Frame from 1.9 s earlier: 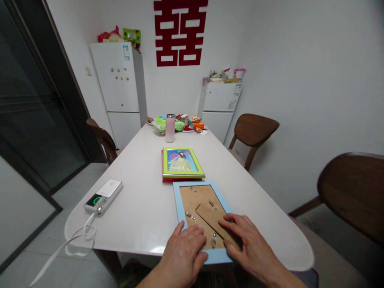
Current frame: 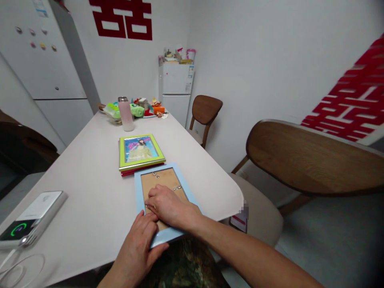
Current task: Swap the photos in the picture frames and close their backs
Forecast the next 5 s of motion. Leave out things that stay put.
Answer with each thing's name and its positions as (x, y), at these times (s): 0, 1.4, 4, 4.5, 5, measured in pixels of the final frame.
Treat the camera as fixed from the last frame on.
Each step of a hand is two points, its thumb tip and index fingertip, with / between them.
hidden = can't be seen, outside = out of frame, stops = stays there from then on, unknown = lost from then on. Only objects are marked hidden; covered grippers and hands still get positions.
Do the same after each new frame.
white power bank: (33, 218) (33, 218) (33, 218) (56, 192) (92, 142)
white charging cable: (21, 268) (21, 268) hidden (36, 201) (65, 154)
right hand: (147, 206)/(150, 209) (167, 197)/(159, 197) unknown

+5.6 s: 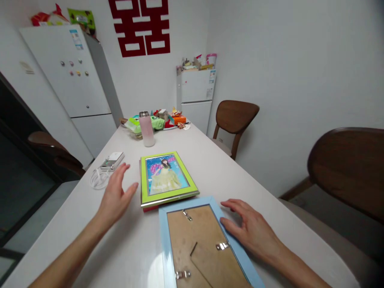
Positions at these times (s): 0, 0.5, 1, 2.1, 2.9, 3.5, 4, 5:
light blue picture frame: (201, 250) (204, 254) outside (243, 197) (250, 204) stops
lime green picture frame: (166, 175) (166, 175) (166, 175) (166, 175) (170, 178) outside hidden outside
left hand: (137, 184)/(132, 167) outside/(181, 255) outside/(282, 254) (228, 189)/(220, 183) (167, 202)/(162, 193) (206, 259)/(186, 208) outside/(173, 246) (143, 253)/(141, 228)
right hand: (225, 218)/(221, 207) (235, 251)/(228, 230) (336, 283)/(270, 213) (274, 195)/(263, 184) (195, 184)/(195, 173) outside unknown

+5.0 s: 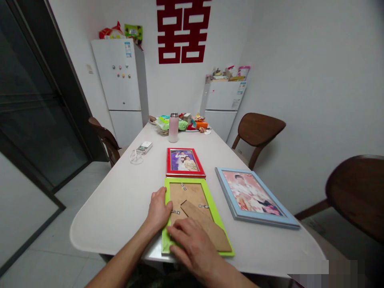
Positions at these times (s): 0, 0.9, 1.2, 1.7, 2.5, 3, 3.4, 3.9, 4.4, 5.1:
brown backing board with stand: (194, 211) (190, 212) (190, 212) (190, 212) (190, 212) (190, 212) (192, 212) (167, 203) (139, 209) (130, 204)
photo of woman in yellow dress with cream paper backing: hidden hidden hidden hidden hidden hidden hidden (197, 211) (197, 211) (193, 203)
left hand: (169, 202)/(168, 189) (168, 214)/(168, 196) (168, 214)/(169, 197) (167, 215)/(168, 196) (168, 215)/(169, 196) (168, 215)/(168, 196) (169, 214)/(168, 197) (156, 197)/(159, 197) (130, 203)/(128, 198) (230, 241)/(216, 198)
right hand: (176, 240)/(170, 226) (173, 209)/(172, 211) (173, 206)/(171, 210) (197, 237)/(190, 239) (184, 187)/(183, 189) (190, 205)/(190, 197) (197, 218)/(191, 206) (196, 202)/(193, 193) (214, 203)/(212, 188) (209, 194)/(215, 179)

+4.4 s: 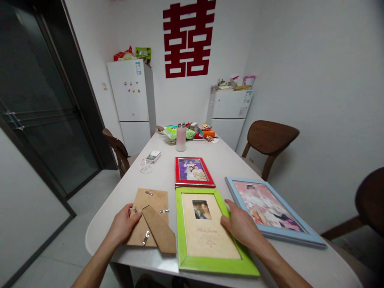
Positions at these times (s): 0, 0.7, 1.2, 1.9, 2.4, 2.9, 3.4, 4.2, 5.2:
photo of woman in yellow dress with cream paper backing: (207, 224) (205, 214) (172, 216) (182, 223) (184, 225) (222, 232) (219, 225) (211, 225) (211, 225)
left hand: (141, 212)/(139, 207) (245, 256)/(228, 209) (160, 224)/(158, 206) (165, 228)/(159, 210) (173, 222)/(173, 212) (203, 237)/(204, 226) (187, 240)/(188, 222) (206, 263)/(199, 231) (208, 263)/(200, 232)
right hand: (226, 216)/(224, 199) (221, 205)/(226, 190) (227, 212)/(225, 199) (202, 213)/(198, 202) (198, 215)/(199, 202) (199, 208)/(189, 211) (227, 203)/(228, 198) (220, 206)/(219, 202) (219, 208)/(222, 212)

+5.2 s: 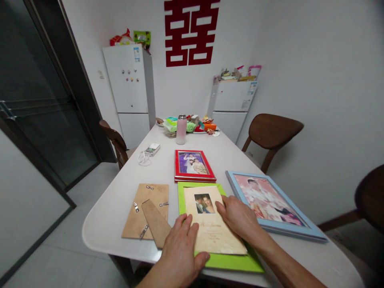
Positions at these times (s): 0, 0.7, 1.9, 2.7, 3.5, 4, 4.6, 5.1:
brown backing board with stand: (148, 210) (150, 212) (208, 217) (205, 214) stops
left hand: (207, 256)/(199, 225) (143, 241)/(140, 214) (211, 254)/(202, 224) (209, 273)/(197, 230) (210, 272)/(199, 241) (208, 279)/(199, 238) (169, 192)/(167, 185) (152, 160)/(150, 156)
right hand: (219, 201)/(222, 205) (163, 230)/(165, 209) (226, 243)/(217, 225) (224, 210)/(218, 210) (195, 213)/(191, 213) (187, 215)/(191, 223) (197, 188)/(196, 191) (198, 188)/(198, 191)

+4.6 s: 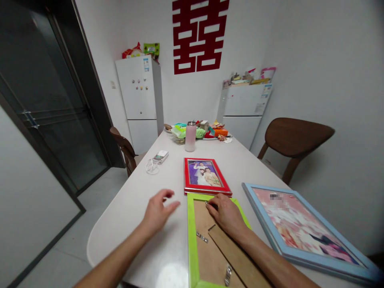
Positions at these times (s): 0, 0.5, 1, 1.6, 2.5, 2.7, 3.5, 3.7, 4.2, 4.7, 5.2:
white power bank: (161, 157) (161, 157) (159, 167) (156, 183) (161, 181) (159, 183) (159, 178) (159, 176) (161, 170) (170, 152) (170, 152)
white charging cable: (152, 167) (151, 160) (147, 171) (140, 189) (132, 201) (131, 202) (146, 192) (147, 186) (155, 175) (161, 157) (165, 157)
left hand: (179, 207)/(177, 198) (160, 168)/(158, 164) unknown
right hand: (210, 203)/(210, 206) (211, 203)/(211, 207) (212, 201)/(211, 203) (165, 181)/(153, 173) (168, 181)/(158, 177) (167, 182)/(157, 178) (161, 177)/(158, 174) (161, 173)/(158, 171) (168, 173)/(162, 166) (220, 195)/(210, 184) (232, 263)/(224, 250)

